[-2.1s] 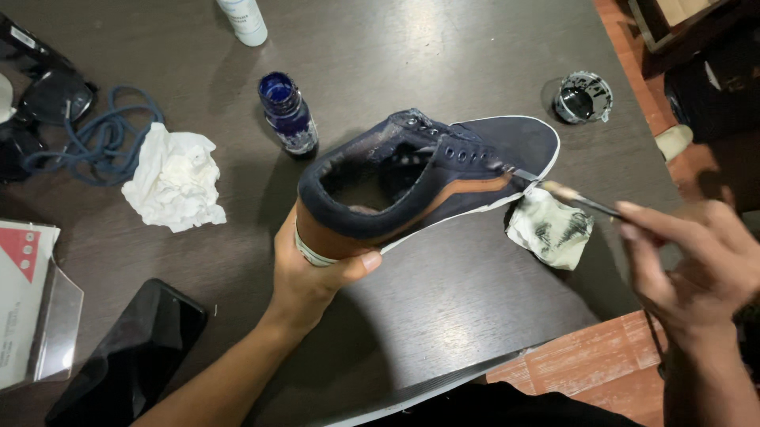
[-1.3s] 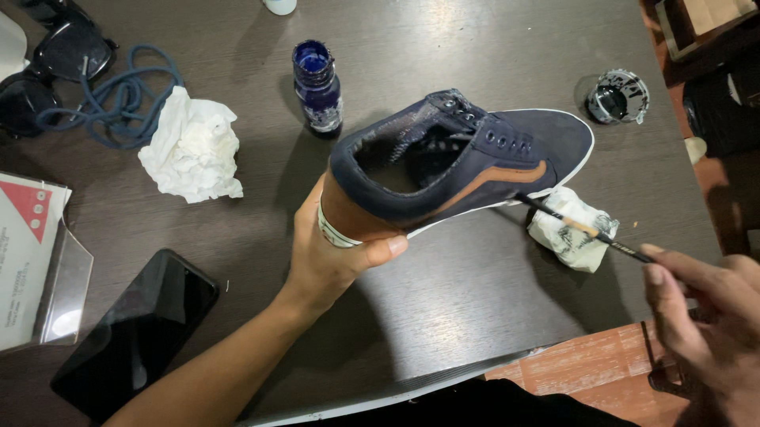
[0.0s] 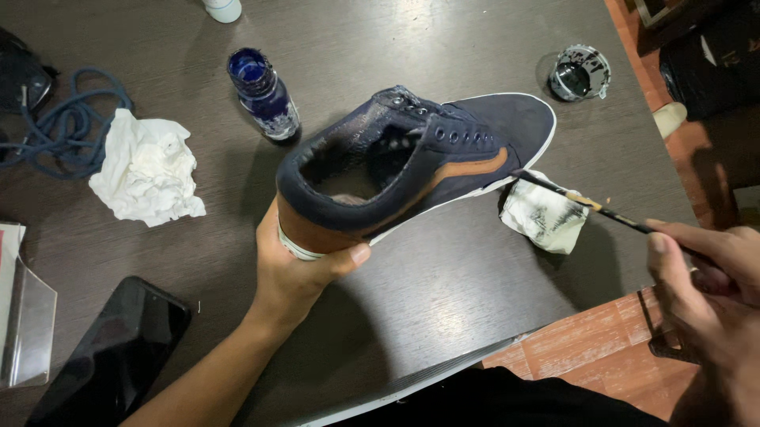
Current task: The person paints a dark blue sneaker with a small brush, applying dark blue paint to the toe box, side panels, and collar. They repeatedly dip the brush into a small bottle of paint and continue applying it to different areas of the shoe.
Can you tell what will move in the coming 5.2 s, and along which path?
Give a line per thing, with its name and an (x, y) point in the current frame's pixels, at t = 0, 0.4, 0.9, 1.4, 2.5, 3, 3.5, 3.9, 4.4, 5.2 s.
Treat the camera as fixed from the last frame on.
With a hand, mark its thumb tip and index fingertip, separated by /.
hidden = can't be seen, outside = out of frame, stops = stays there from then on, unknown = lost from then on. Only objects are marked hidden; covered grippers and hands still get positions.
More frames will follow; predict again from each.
dark blue sneaker with brown stripe: (416, 166) (414, 164) (420, 174) (441, 170) stops
black paintbrush with tan band: (584, 202) (572, 207) (619, 210) hidden (614, 153) (590, 208) (546, 307) (516, 339) (470, 359) (488, 320)
small dark blue paint bottle: (265, 97) (265, 97) (265, 97) (265, 97) (219, 195) (358, 246) (352, 237) (347, 229) (377, 240) (393, 254)
left hand: (367, 249)/(334, 188) (365, 247)/(334, 189) (363, 257)/(327, 165) (319, 294)/(287, 180) (268, 184)/(172, 128) (357, 236)/(339, 174) (357, 223)/(330, 172) (340, 206)/(321, 157) (338, 208)/(361, 175) (353, 220)/(370, 189)
right hand: (660, 239)/(652, 222) (646, 248)/(642, 225) (700, 251)/(686, 222) (722, 267)/(723, 243) (673, 242)/(653, 248) unknown

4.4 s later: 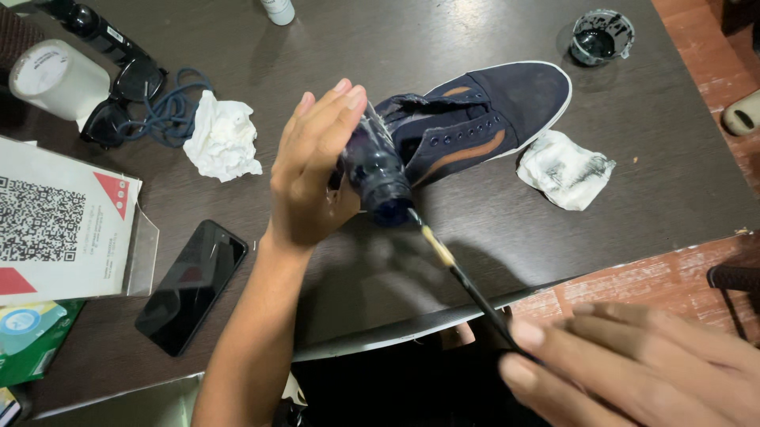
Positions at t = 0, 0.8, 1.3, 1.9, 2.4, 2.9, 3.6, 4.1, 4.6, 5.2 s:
black paintbrush with tan band: (439, 248) (458, 221) (528, 174) (628, 122) (582, 169) (584, 171) (594, 168) (587, 130) (541, 122) (542, 117)
small dark blue paint bottle: (375, 166) (384, 171) (380, 152) (256, 117) (245, 107) (249, 112) (258, 110) stops
left hand: (347, 144)/(360, 110) (353, 145)/(366, 119) (359, 143)/(358, 106) (306, 125)/(258, 89) (292, 116)/(258, 92) (296, 121)/(265, 102) (304, 127)/(279, 103) (305, 126)/(280, 100) (307, 129)/(281, 101) (307, 132)/(286, 108)
right hand: (541, 370)/(507, 354) (572, 249)/(551, 257) (676, 170)/(652, 164) (748, 147)/(739, 141) (603, 260)/(627, 221) (619, 230)/(620, 233) (631, 239)/(629, 223) (624, 216)/(628, 176) (605, 190)/(584, 176) (599, 192)/(594, 165)

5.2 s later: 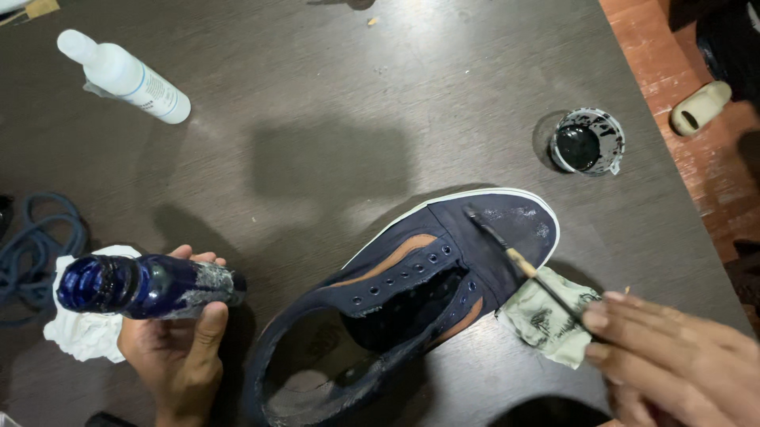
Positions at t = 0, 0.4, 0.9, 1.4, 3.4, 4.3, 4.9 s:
black paintbrush with tan band: (522, 263) (579, 268) (571, 236) (591, 256) (589, 268) (584, 293) (563, 297)
small dark blue paint bottle: (151, 286) (148, 283) (153, 279) (156, 277) (163, 279) (165, 277) (172, 274)
right hand: (602, 404)/(590, 348) (699, 400)/(673, 358) (719, 289)/(686, 280) (759, 342)/(726, 321) (691, 363)/(673, 349) (688, 426)/(659, 377) (675, 402)/(650, 375)

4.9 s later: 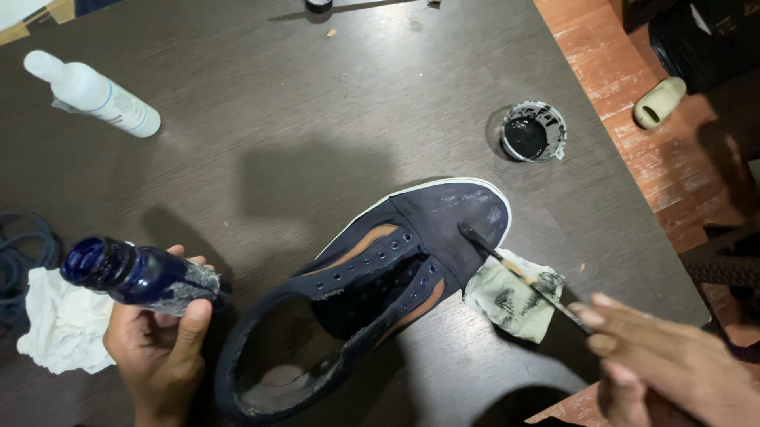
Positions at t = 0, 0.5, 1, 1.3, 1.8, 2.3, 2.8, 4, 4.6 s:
black paintbrush with tan band: (519, 273) (512, 240) (486, 236) (486, 233) (483, 255) (521, 249) (526, 255) (556, 280) (555, 251)
small dark blue paint bottle: (145, 276) (150, 274) (151, 275) (152, 272) (154, 272) (155, 267) (158, 271) stops
right hand: (619, 357)/(598, 336) (593, 332)/(572, 305) (569, 321)/(552, 312) (569, 306)/(553, 299) (571, 329)/(558, 316) (602, 321)/(589, 309) (613, 330)/(598, 314) (657, 362)/(636, 341) (656, 326)/(635, 305)

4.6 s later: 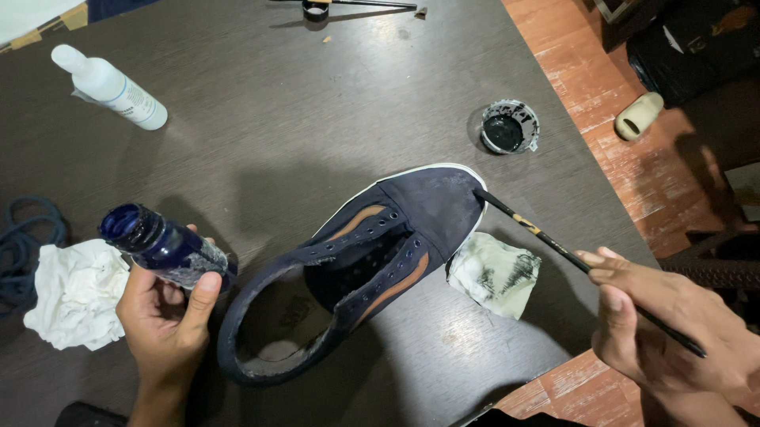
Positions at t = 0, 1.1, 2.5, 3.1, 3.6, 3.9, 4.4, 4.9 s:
black paintbrush with tan band: (530, 227) (516, 243) (481, 266) (501, 260) (508, 249) (503, 249) (498, 253) (507, 269)
right hand: (617, 286)/(600, 271) (585, 319)/(579, 301) (580, 331)/(558, 321) (623, 268)/(607, 255) (630, 253)/(617, 241) (617, 248)/(608, 239) (618, 265)/(608, 255) (632, 282)/(608, 286)

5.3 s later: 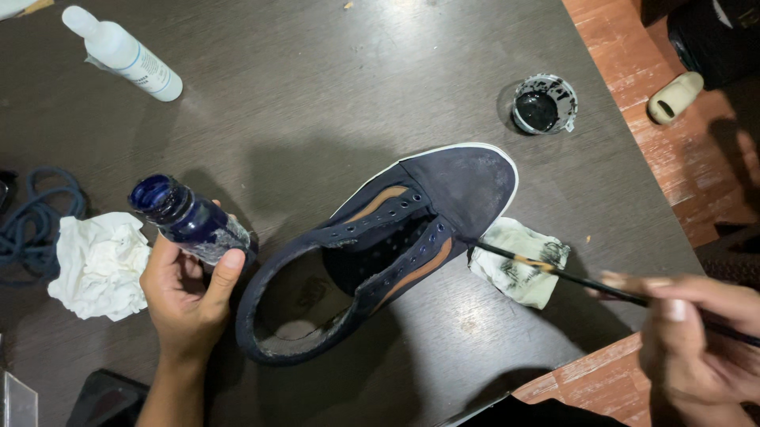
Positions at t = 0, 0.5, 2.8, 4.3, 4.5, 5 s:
black paintbrush with tan band: (538, 264) (526, 246) (441, 196) (278, 310) (353, 254) (475, 208)
small dark blue paint bottle: (192, 222) (193, 220) (188, 247) (160, 269) (166, 267) (167, 261)
left hand: (238, 252)/(213, 212) (238, 250)/(212, 210) (190, 266)/(145, 219) (141, 266)/(115, 242) (154, 268)/(116, 240) (179, 274)/(138, 222)
right hand: (676, 286)/(649, 284) (657, 270)/(640, 267) (599, 258)/(557, 226) (431, 328)/(385, 311) (476, 219)/(457, 218) (660, 188)/(605, 184)

